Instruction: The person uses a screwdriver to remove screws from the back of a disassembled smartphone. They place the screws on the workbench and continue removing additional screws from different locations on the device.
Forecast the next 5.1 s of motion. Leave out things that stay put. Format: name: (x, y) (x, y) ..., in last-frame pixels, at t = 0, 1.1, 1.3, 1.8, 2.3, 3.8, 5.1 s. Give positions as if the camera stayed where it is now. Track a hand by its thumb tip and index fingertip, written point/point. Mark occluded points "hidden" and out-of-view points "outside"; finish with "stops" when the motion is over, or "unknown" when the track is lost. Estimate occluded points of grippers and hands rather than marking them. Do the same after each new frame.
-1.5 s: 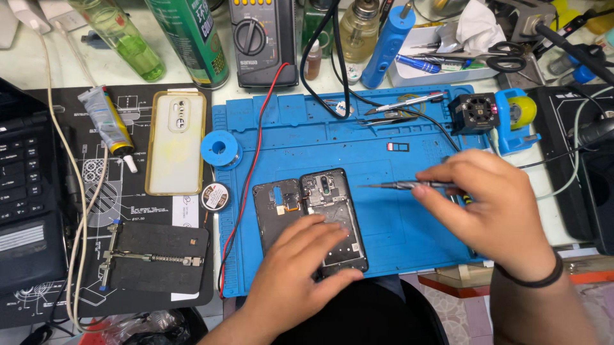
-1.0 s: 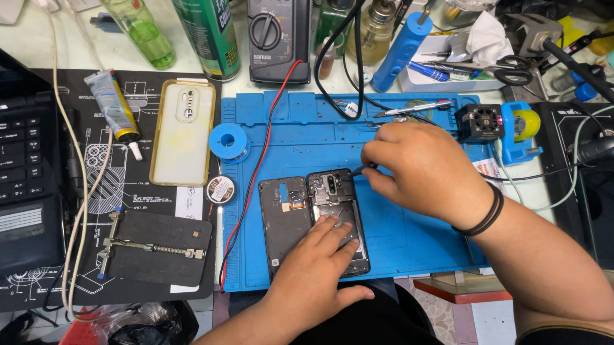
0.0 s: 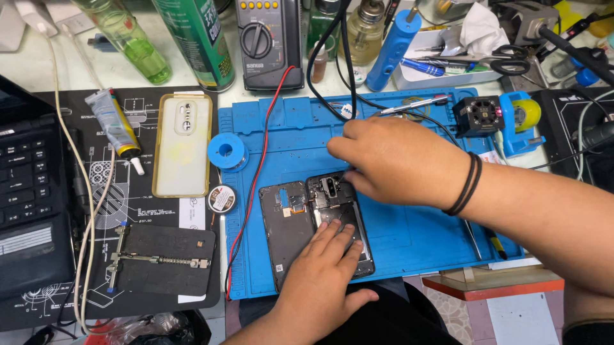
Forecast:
silver precision screwdriver: hidden hidden (346, 175) (374, 155) (388, 169) (401, 206) (354, 161)
left hand: (373, 300)/(358, 243) (375, 301)/(359, 243) (376, 300)/(360, 242) (339, 270)/(327, 248) (308, 220)/(273, 183) (314, 141)/(308, 83) (289, 225)/(270, 203)
right hand: (347, 177)/(352, 159) (347, 179)/(357, 161) (350, 179)/(355, 162) (374, 160)/(384, 147) (388, 175)/(391, 166) (407, 213)/(411, 203) (361, 167)/(362, 158)

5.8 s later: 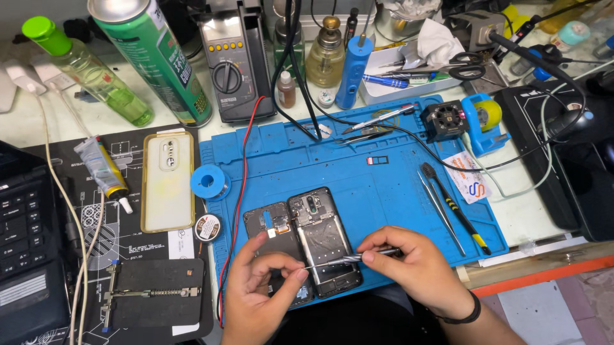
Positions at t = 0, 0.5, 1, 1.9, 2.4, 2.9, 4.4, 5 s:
silver precision screwdriver: (355, 258) (360, 264) (365, 266) (340, 179) (326, 183) stops
left hand: (302, 277)/(263, 231) (306, 282)/(262, 234) (309, 285)/(275, 237) (302, 269)/(260, 232) (300, 268)/(258, 230) unknown
right hand: (367, 257)/(362, 252) (370, 265)/(367, 258) (373, 271)/(372, 260) (346, 182)/(349, 174) (326, 176)/(336, 166) (321, 175)/(319, 158) (323, 181)/(334, 164) (327, 181)/(330, 165)

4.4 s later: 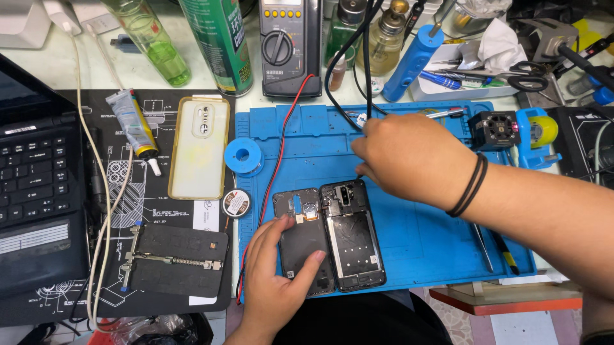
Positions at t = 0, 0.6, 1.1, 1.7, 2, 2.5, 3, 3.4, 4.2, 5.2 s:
silver precision screwdriver: (361, 176) (361, 176) (348, 153) (350, 152) (366, 194) (367, 237) (381, 206) (363, 175) (351, 168) (345, 155)
left hand: (318, 255)/(285, 219) (319, 256)/(287, 220) (314, 252)/(284, 220) (300, 245)/(275, 219) (308, 242)/(267, 210) (313, 258)/(277, 222) (333, 269)/(265, 214) (339, 265)/(262, 205) (337, 263)/(269, 203) (329, 262)/(263, 208)
right hand: (359, 174)/(373, 158) (365, 174)/(371, 158) (349, 160)/(359, 147) (351, 158)/(361, 146) (372, 200)/(378, 187) (375, 245)/(378, 233) (389, 215)/(394, 204) (368, 179)/(372, 169) (344, 176)/(343, 156) (343, 180)/(349, 166)

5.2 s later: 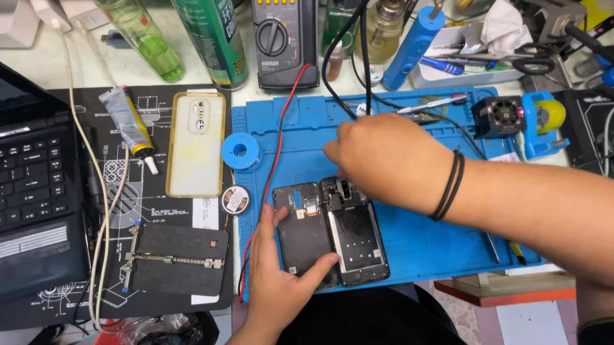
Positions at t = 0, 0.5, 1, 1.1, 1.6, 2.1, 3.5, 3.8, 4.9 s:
silver precision screwdriver: (346, 146) (343, 140) (358, 144) (353, 144) (368, 166) (371, 213) (379, 233) (377, 227) (374, 176)
left hand: (333, 256)/(264, 203) (330, 253)/(265, 206) (310, 244)/(268, 210) (309, 244)/(269, 210) (303, 235)/(263, 204) (316, 238)/(272, 200) (326, 255)/(287, 215) (320, 252)/(267, 215) (333, 257)/(257, 203)
right hand: (345, 172)/(350, 158) (344, 147)/(348, 136) (359, 151)/(361, 137) (355, 152)/(358, 139) (369, 175)/(371, 162) (381, 220)/(379, 205) (388, 234)/(386, 227) (388, 226)/(385, 221) (384, 185)/(387, 172)

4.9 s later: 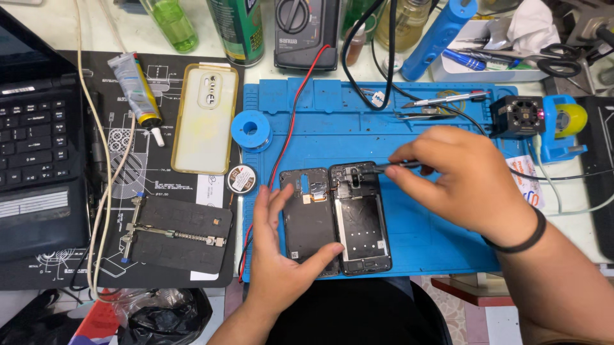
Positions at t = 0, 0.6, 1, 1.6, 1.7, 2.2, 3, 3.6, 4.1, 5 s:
silver precision screwdriver: (386, 168) hidden hidden hidden hidden hidden (398, 259) (402, 269) (400, 277) (401, 290)
left hand: (336, 246)/(263, 185) (338, 244)/(269, 186) (337, 244)/(269, 186) (332, 246)/(274, 189) (332, 246)/(276, 190) (324, 243)/(276, 192) (345, 274)/(343, 258) (346, 278)/(340, 272) (350, 289)/(341, 280) (350, 310)/(337, 300)
right hand: (394, 177)/(399, 164) (348, 159)/(356, 145) (341, 153)/(349, 138) (347, 156)/(351, 142) (344, 156)/(351, 143) (349, 157)/(348, 147) (404, 270)/(409, 253) (413, 279)/(420, 263) (408, 288)/(414, 271) (415, 299)/(416, 279)

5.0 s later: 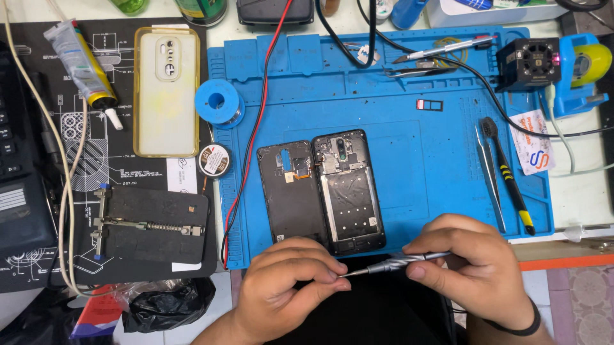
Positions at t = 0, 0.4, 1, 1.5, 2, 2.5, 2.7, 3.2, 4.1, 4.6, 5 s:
silver precision screwdriver: (397, 263) (389, 260) (381, 141) hidden hidden hidden hidden (376, 153) (480, 160) stops
yellow and silver glue tube: (83, 68) (83, 68) (83, 68) (83, 68) (83, 68) (83, 68) (83, 68) (83, 68) (83, 68) (76, 61) (80, 49)
left hand: (343, 288)/(329, 280) (333, 289)/(309, 250) (301, 223)/(278, 204) (305, 226)/(282, 206) (302, 226)/(280, 210) (279, 232)/(272, 211) (287, 231)/(272, 212) (282, 229)/(267, 214) (309, 224)/(288, 209) (319, 218)/(298, 207) (320, 217)/(300, 205)
right hand: (412, 271)/(413, 251) (411, 259)/(409, 243) (393, 147)/(397, 136) (367, 138)/(367, 119) (359, 143)/(368, 122) (358, 151)/(381, 133) (353, 151)/(372, 134) (393, 164)/(399, 155) (296, 191)/(285, 160) (96, 108)/(88, 85) (120, 84)/(89, 37)

